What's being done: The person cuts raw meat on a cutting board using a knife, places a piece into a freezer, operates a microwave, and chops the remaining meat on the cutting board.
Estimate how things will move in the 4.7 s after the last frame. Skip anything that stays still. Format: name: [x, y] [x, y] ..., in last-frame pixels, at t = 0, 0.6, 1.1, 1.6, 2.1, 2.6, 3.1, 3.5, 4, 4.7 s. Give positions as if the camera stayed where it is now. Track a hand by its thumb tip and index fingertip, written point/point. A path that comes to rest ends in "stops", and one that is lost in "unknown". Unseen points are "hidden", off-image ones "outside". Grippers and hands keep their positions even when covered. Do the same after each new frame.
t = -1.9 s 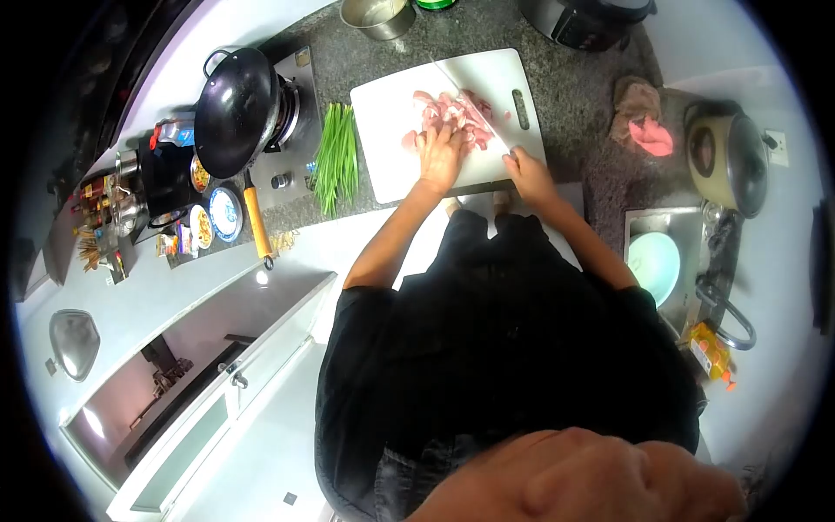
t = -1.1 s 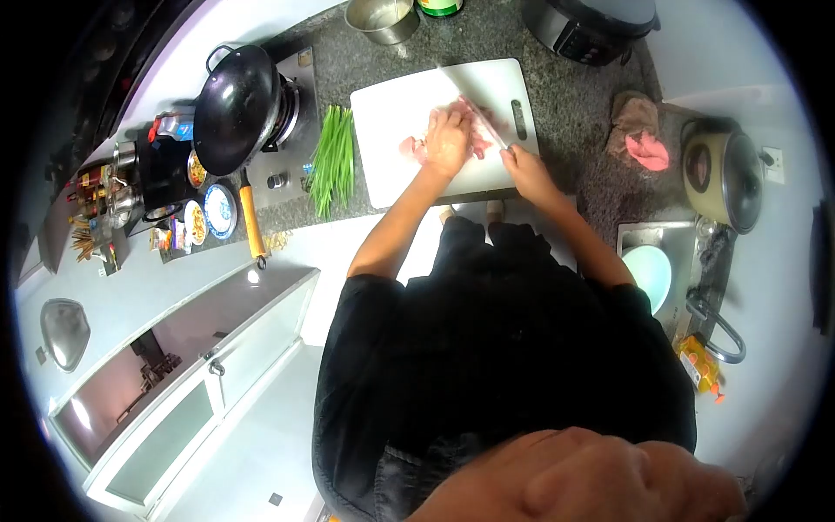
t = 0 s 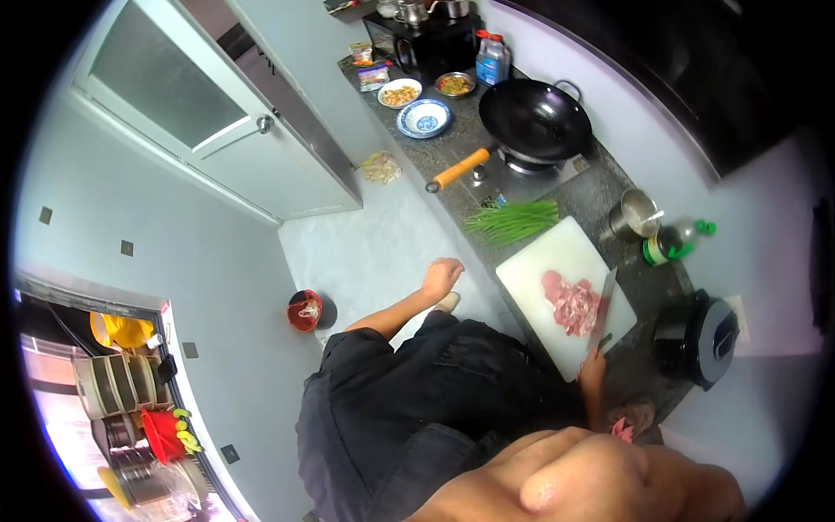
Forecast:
steel cleaver: [604, 308] [589, 296] stops
left hand: [462, 269]/[461, 270] [406, 179]/[408, 181] [371, 165]/[373, 167] [377, 63]/[377, 62] [399, 52]/[396, 50] [391, 57]/[388, 54] [403, 54]/[399, 51] [376, 82]/[378, 73] [378, 140]/[383, 140] [430, 218]/[437, 220]
right hand: [595, 346]/[586, 355] [577, 315]/[574, 335] [565, 324]/[577, 329] [501, 334]/[511, 334] [383, 140]/[380, 147] [394, 106]/[392, 111] [392, 107]/[389, 110] [371, 116]/[372, 118] [397, 193]/[402, 198] [466, 331]/[470, 328]

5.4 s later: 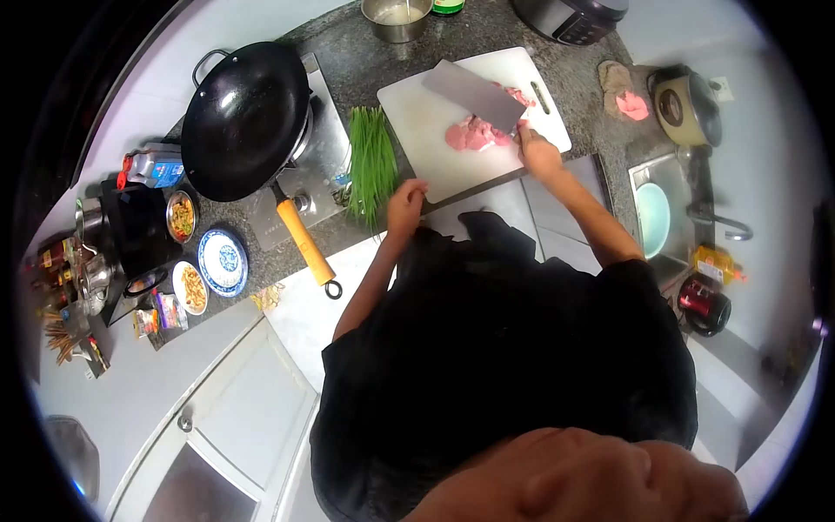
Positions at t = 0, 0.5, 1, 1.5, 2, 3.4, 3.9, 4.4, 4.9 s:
steel cleaver: [480, 98] [533, 63] [509, 86] [508, 98] [511, 96] [503, 101] [511, 83] [524, 85] [511, 96]
left hand: [418, 191]/[424, 182] [520, 147]/[527, 126] [516, 153]/[518, 133] [519, 149]/[519, 131] [502, 174]/[501, 159] [462, 195]/[455, 190] [457, 207]/[453, 197] stops
right hand: [520, 144]/[523, 132] [572, 113]/[564, 112] [561, 129]/[560, 131] [554, 127]/[556, 130] [556, 131]/[557, 136] [548, 131]/[548, 134] [569, 127]/[567, 132] [576, 124]/[574, 131] [561, 134]/[560, 140]

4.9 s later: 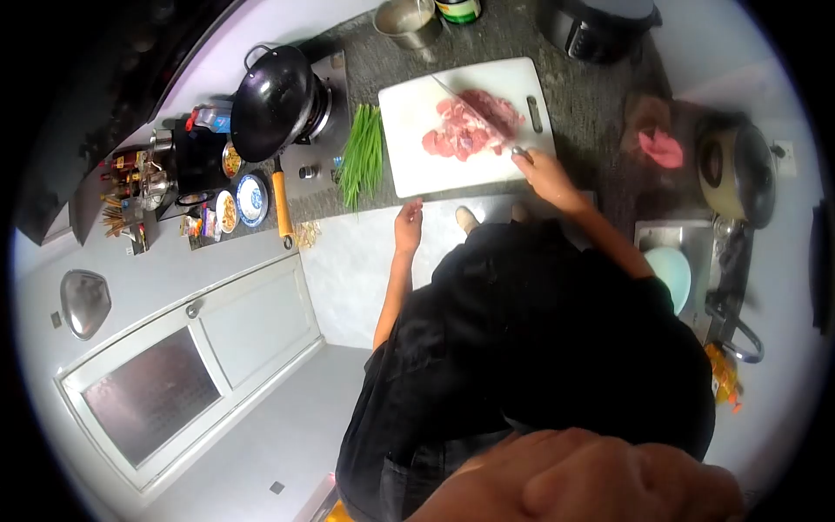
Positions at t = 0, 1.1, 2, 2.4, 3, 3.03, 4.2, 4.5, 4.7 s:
steel cleaver: [476, 112] [490, 106] [471, 109] [489, 113] [521, 101] [520, 104] [472, 93] [475, 93] [466, 107]
right hand: [515, 158]/[523, 165] [524, 142]/[533, 150] [514, 163]/[522, 163] [520, 153]/[530, 157] [542, 152]/[545, 164] [540, 153]/[541, 165] [511, 147]/[521, 154] [513, 150]/[520, 158] [508, 152]/[517, 161]

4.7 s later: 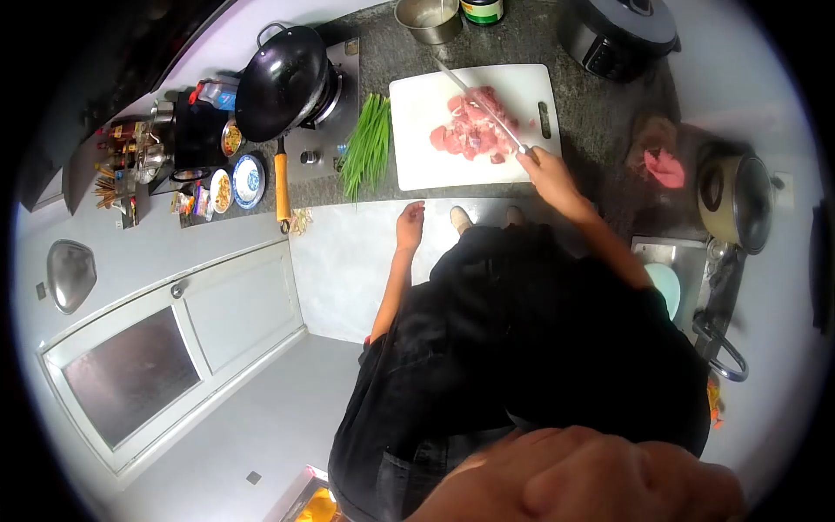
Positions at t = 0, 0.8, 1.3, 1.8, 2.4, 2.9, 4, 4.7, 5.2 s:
steel cleaver: [483, 107] [482, 115] [492, 117] [477, 101] [502, 112] [513, 156] [519, 122] [506, 97] [491, 83]
pile of raw meat pieces: [476, 127] [476, 127] [476, 127] [476, 127] [476, 127] [476, 127] [464, 112] [472, 119] [468, 122]
left hand: [420, 216]/[422, 208] [418, 209]/[419, 202] [419, 216]/[419, 208] [421, 217]/[421, 211] [422, 212]/[423, 206] [411, 197]/[416, 191] [463, 128]/[467, 108] [485, 128]/[484, 108] [464, 116]/[452, 109]
right hand: [520, 156]/[527, 166] [516, 156]/[526, 163] [524, 160]/[534, 167] [517, 157]/[527, 165] [529, 162]/[532, 176] [513, 201]/[499, 213] [521, 177]/[518, 180] [523, 157]/[520, 162] [513, 154]/[517, 161]

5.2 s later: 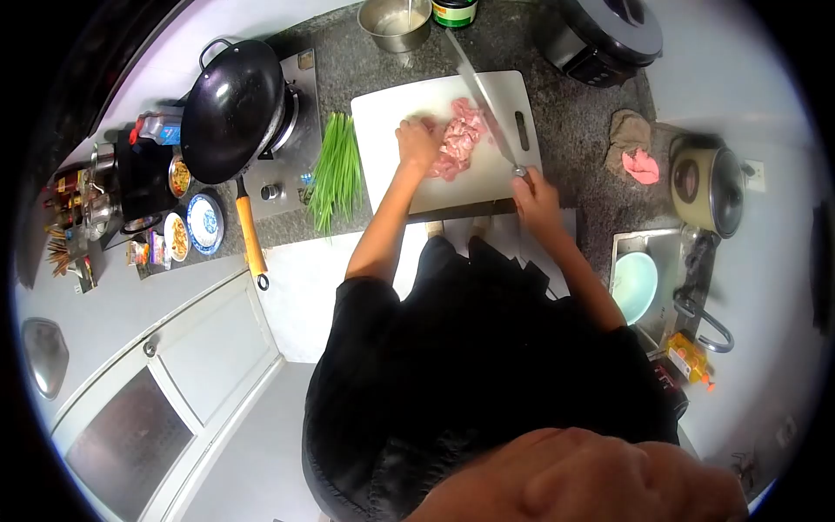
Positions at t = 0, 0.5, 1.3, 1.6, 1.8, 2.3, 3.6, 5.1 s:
steel cleaver: [484, 102] [495, 100] [466, 124] [471, 127] [478, 132] [486, 133] [462, 133] [500, 127]
left hand: [443, 133]/[429, 125] [468, 153]/[479, 141] [452, 176]/[455, 169] [421, 198]/[427, 185] [393, 208]/[393, 204] [366, 230]/[367, 230] [368, 231]/[370, 231] [366, 224]/[368, 224]
right hand: [513, 181]/[515, 186] [511, 177]/[510, 184] [495, 194]/[500, 201] [498, 195]/[503, 201] [504, 189]/[508, 196] [509, 190]/[514, 199] [496, 194]/[504, 203] [519, 190]/[517, 205]

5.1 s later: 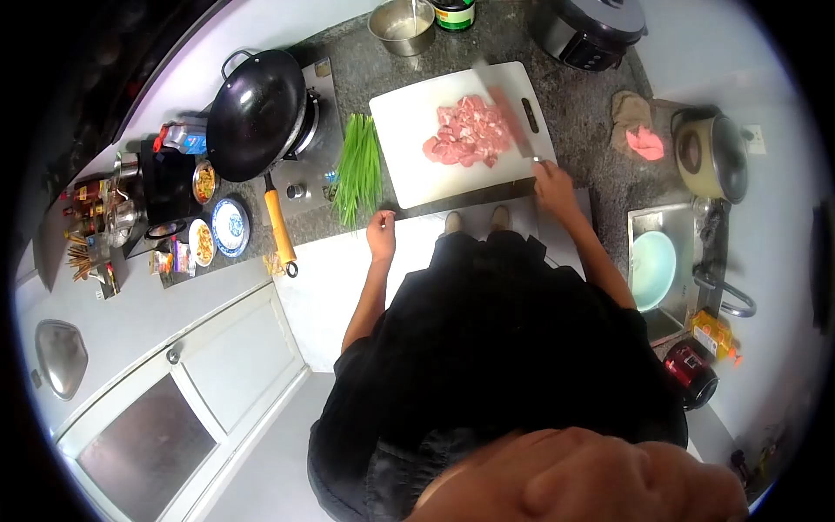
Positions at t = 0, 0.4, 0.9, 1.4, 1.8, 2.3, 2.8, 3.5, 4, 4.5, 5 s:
steel cleaver: [508, 111] [518, 125] [475, 100] [494, 78] [479, 130] [468, 115] [474, 112] [524, 128] [535, 125] [479, 111] [478, 120]
left hand: [390, 214]/[392, 215] [384, 242]/[387, 242] [400, 278]/[404, 278] [400, 279]/[403, 279] [403, 275]/[406, 276] [401, 272]/[404, 273] [401, 274]/[404, 274] [435, 110]/[416, 118] [482, 129]/[487, 118] [428, 221]/[429, 208] [412, 234]/[411, 223]
right hand: [531, 167]/[532, 182] [531, 168]/[525, 180] [516, 166]/[519, 170] [534, 150]/[534, 156] [519, 162]/[526, 168] [519, 163]/[526, 167] [513, 139]/[523, 146] [552, 177]/[551, 187] [552, 172]/[551, 182] [514, 156]/[521, 159] [511, 155]/[516, 156]

